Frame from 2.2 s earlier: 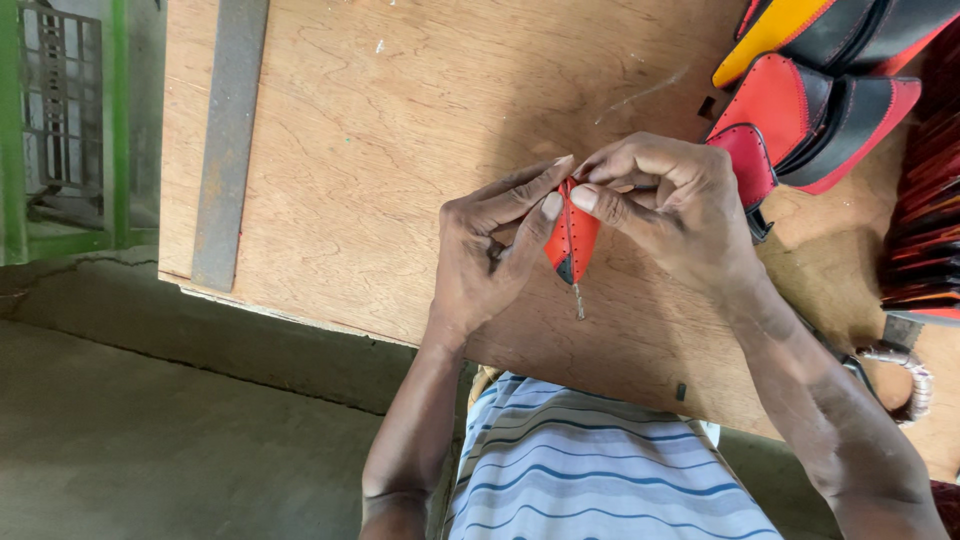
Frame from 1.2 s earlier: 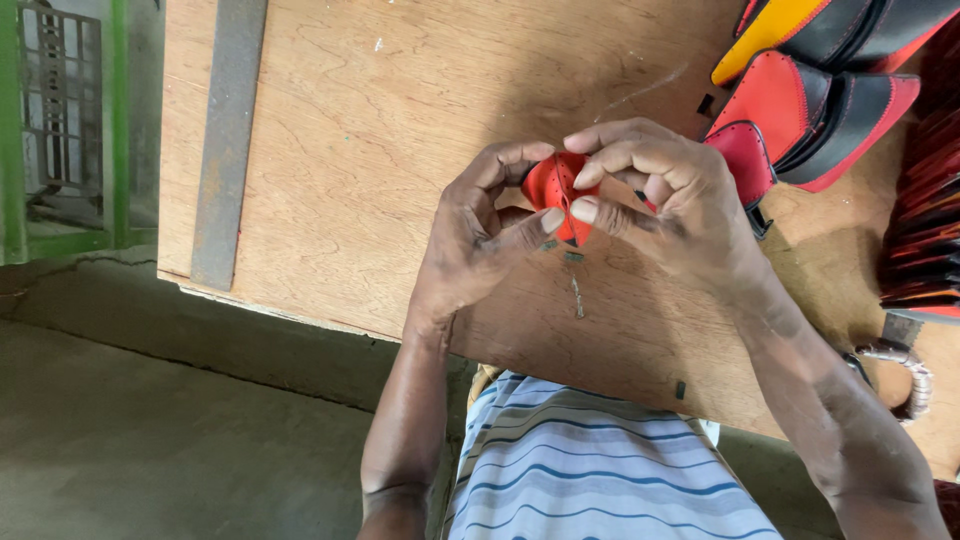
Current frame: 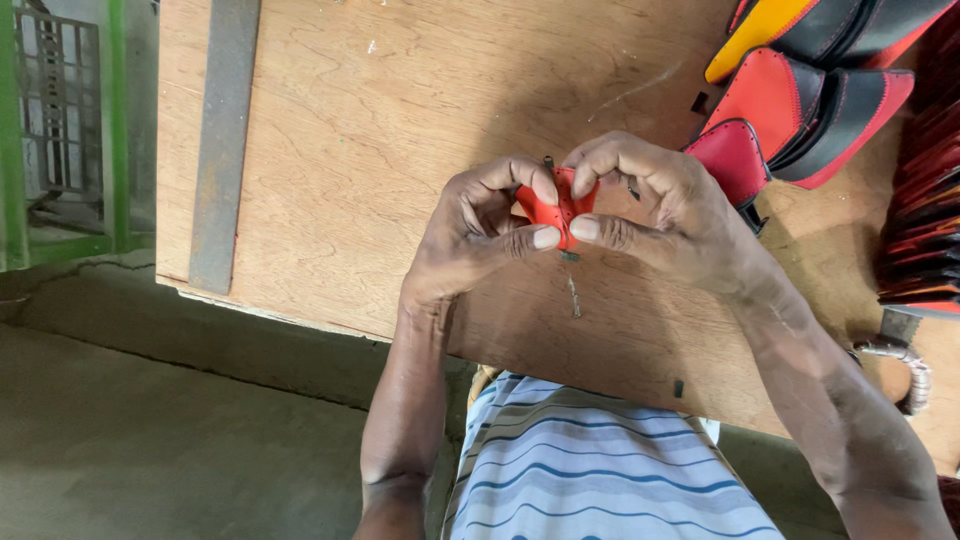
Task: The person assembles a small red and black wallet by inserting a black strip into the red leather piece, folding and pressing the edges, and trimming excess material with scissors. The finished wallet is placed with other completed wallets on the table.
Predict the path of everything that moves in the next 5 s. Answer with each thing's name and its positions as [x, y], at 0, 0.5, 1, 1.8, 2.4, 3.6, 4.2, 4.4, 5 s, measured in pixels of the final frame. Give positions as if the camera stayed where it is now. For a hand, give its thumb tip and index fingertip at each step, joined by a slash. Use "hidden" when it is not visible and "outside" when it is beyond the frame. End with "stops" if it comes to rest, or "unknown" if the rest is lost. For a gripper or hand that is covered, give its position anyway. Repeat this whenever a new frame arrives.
red and black leather wallet: [555, 206] [555, 205] [558, 206] [556, 195] [561, 200] [519, 156] [549, 180] [561, 179] [773, 294]
left hand: [560, 237]/[554, 202] [563, 245]/[549, 211] [557, 229]/[544, 206] [557, 186]/[564, 153] [547, 197]/[557, 149] [459, 142]/[470, 112] [570, 223]/[552, 148] [582, 229]/[563, 129] [766, 304]/[804, 202]
right hand: [577, 232]/[573, 196] [573, 248]/[577, 212] [579, 240]/[578, 207] [573, 193]/[573, 160] [572, 192]/[574, 163] [577, 212]/[581, 171] [565, 224]/[557, 185] [586, 239]/[584, 202] [781, 262]/[804, 224]

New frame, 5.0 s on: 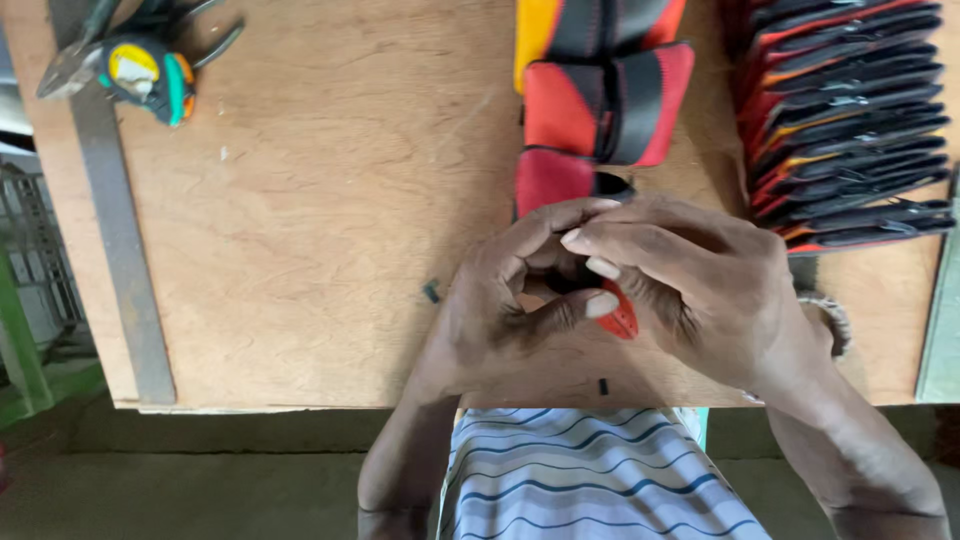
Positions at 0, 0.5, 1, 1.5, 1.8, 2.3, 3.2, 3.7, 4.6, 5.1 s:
red and black leather wallet: [603, 297] [795, 366] [860, 332] [897, 366] [721, 312] [606, 276] [565, 283] [562, 295] [555, 304] [528, 315]
thin black strip: hidden outside outside outside [884, 390] [725, 365] [594, 367] [589, 392] [577, 393] [585, 428]
left hand: [610, 303]/[609, 198] [790, 313]/[848, 241] [856, 316]/[874, 274] [850, 389]/[870, 354] [672, 358]/[696, 302] [582, 322]/[589, 273] [557, 322]/[557, 272] [556, 329]/[564, 289] [554, 339]/[564, 305] [534, 361]/[522, 327]
right hand: [602, 263]/[587, 233] [804, 284]/[835, 257] [919, 224]/[948, 230] outside [800, 357]/[827, 335] [657, 334]/[662, 313] [598, 317]/[618, 299] [599, 333]/[616, 312] [597, 343]/[610, 317] [563, 402]/[593, 347]

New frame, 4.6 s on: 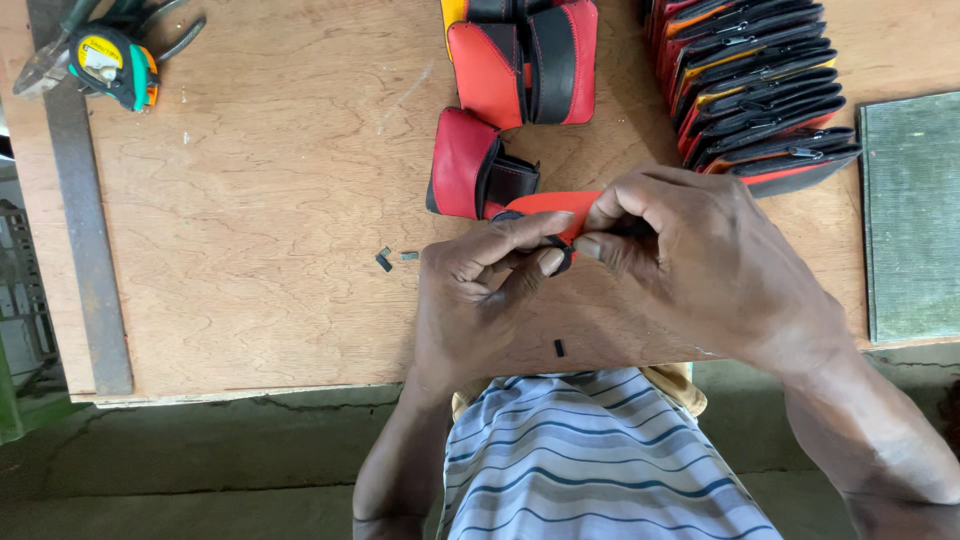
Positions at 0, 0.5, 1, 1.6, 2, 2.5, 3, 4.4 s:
red and black leather wallet: [552, 219] [526, 231] [507, 235] [508, 238] [497, 232] [473, 236] [477, 251] [477, 259]
thin black strip: [570, 247] [590, 265] [559, 243] [556, 242] [544, 243] [574, 269] [564, 246] [516, 260]
left hand: [552, 257]/[561, 216] [533, 276]/[520, 245] [498, 275]/[489, 245] [498, 278]/[489, 247] [493, 279]/[470, 257] [497, 284]/[478, 249] [497, 313]/[480, 253] [504, 323]/[454, 287]
right hand: [593, 250]/[604, 224] [560, 296]/[588, 243] [586, 247]/[578, 229] [580, 239]/[579, 224] [563, 244]/[562, 225] [517, 285]/[527, 270] [523, 256]/[537, 238] [500, 279]/[507, 249]

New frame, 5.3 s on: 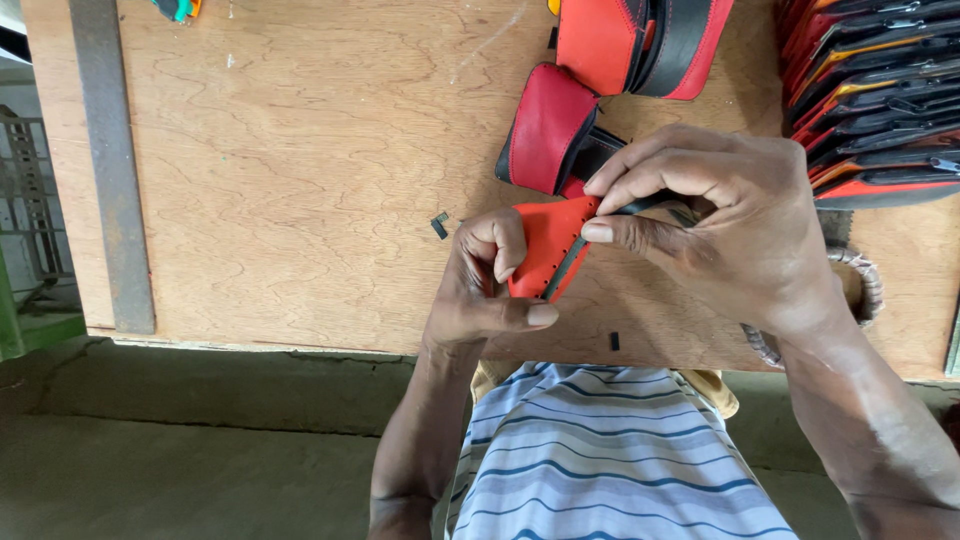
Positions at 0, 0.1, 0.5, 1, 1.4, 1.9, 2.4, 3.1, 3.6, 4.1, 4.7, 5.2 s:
red and black leather wallet: [547, 246] [548, 246] [548, 246] [542, 244] [533, 248] [532, 254] [531, 262] [533, 217] [544, 214] [517, 233] [527, 249] [533, 253]
thin black strip: [578, 249] [578, 248] [578, 248] [569, 250] [576, 242] [570, 250] [567, 272] [553, 248] [549, 229] [552, 231] [562, 254] [566, 273]
left hand: [551, 320]/[496, 273] [552, 317]/[495, 274] [552, 318]/[495, 274] [562, 275]/[507, 257] [565, 259]/[535, 208] [552, 271]/[525, 218] [541, 294]/[514, 239] [542, 269]/[522, 210] [540, 254]/[529, 184] [545, 253]/[525, 208] [549, 282]/[531, 233] [547, 313]/[531, 273]
right hand: [589, 226]/[611, 200] [589, 226]/[611, 200] [589, 226]/[608, 199] [578, 233]/[602, 212] [595, 226]/[618, 208] [599, 211]/[641, 188] [597, 230]/[626, 204] [567, 221]/[594, 196] [564, 198]/[587, 173] [581, 248]/[614, 253] [587, 211]/[641, 194] [564, 243]/[588, 213]

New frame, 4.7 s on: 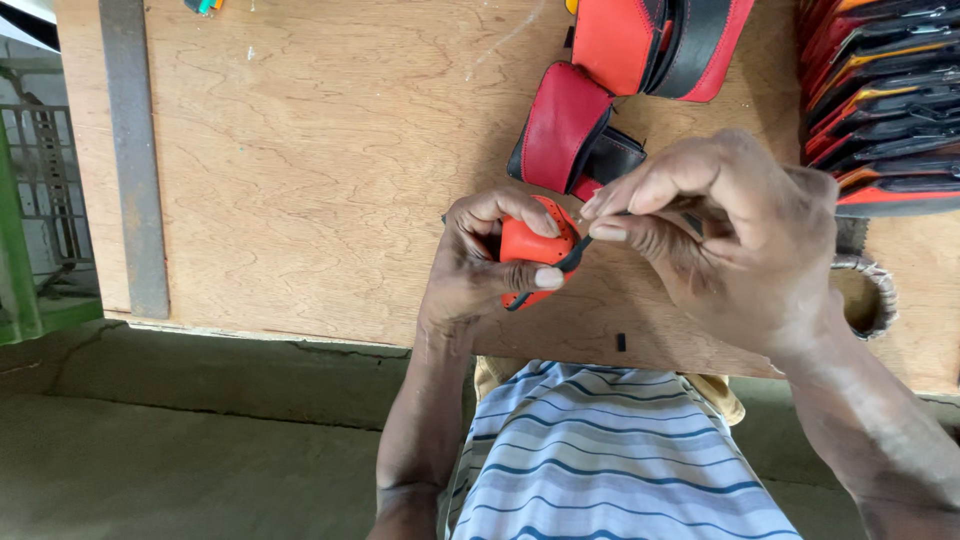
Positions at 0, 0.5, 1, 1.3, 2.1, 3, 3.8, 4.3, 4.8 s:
red and black leather wallet: [537, 249] [544, 253] [532, 260] [531, 264] [531, 274] [542, 290] [530, 193] [543, 214] [555, 197]
thin black strip: [573, 255] [576, 274] [553, 271] [547, 267] [541, 280] [550, 298] hidden hidden hidden
left hand: [558, 282]/[541, 234] [555, 314]/[540, 273] [554, 316]/[521, 256] [551, 320]/[517, 244] [541, 336]/[512, 257] [531, 235]/[525, 218] [440, 198]/[436, 156] [472, 225]/[482, 184] [466, 234]/[465, 208]
right hand: [601, 213]/[657, 197] [575, 244]/[601, 214] [551, 238]/[563, 201] [550, 216]/[557, 188] [536, 226]/[548, 201] [583, 299]/[540, 249] [531, 302]/[519, 206] [526, 300]/[526, 245] [532, 265]/[538, 223]

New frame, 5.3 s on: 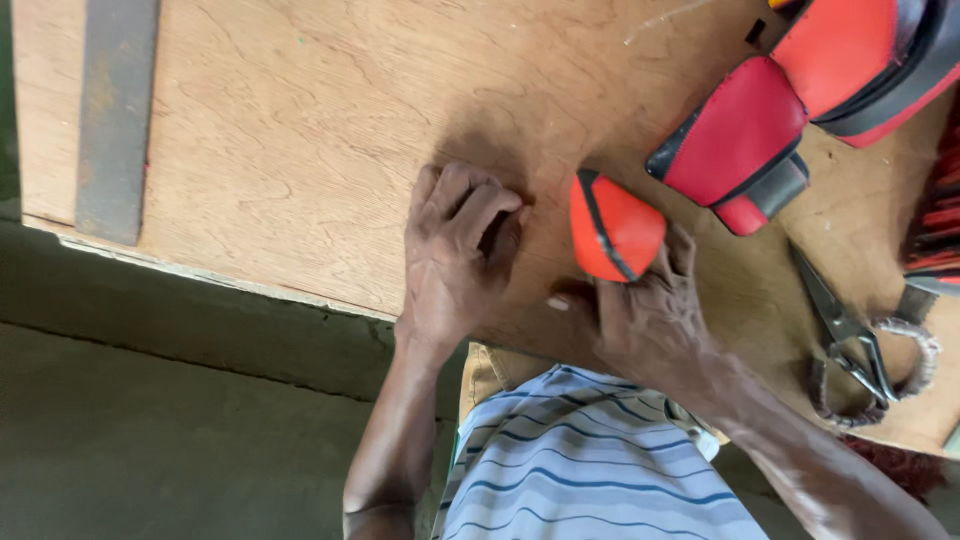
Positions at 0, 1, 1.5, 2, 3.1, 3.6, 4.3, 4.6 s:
red and black leather wallet: [615, 226] [569, 119] [540, 168] [580, 149] [595, 104] [592, 106] [579, 187] [572, 185]
thin black strip: [598, 225] [533, 191] [502, 174] hidden hidden hidden [574, 215] [572, 180]
left hand: [516, 213]/[513, 210] [496, 266]/[521, 227] [515, 274]/[509, 267] [514, 239]/[516, 220] [488, 219]/[489, 181] [485, 196]/[475, 168] [581, 236]/[529, 137] [588, 216]/[536, 159]
right hand: [557, 303]/[589, 223] [558, 184]/[575, 166] [546, 235]/[539, 208] [566, 202]/[572, 177] [567, 156]/[569, 149] [590, 174]/[627, 143] [632, 154]/[564, 138] [619, 229]/[617, 120]

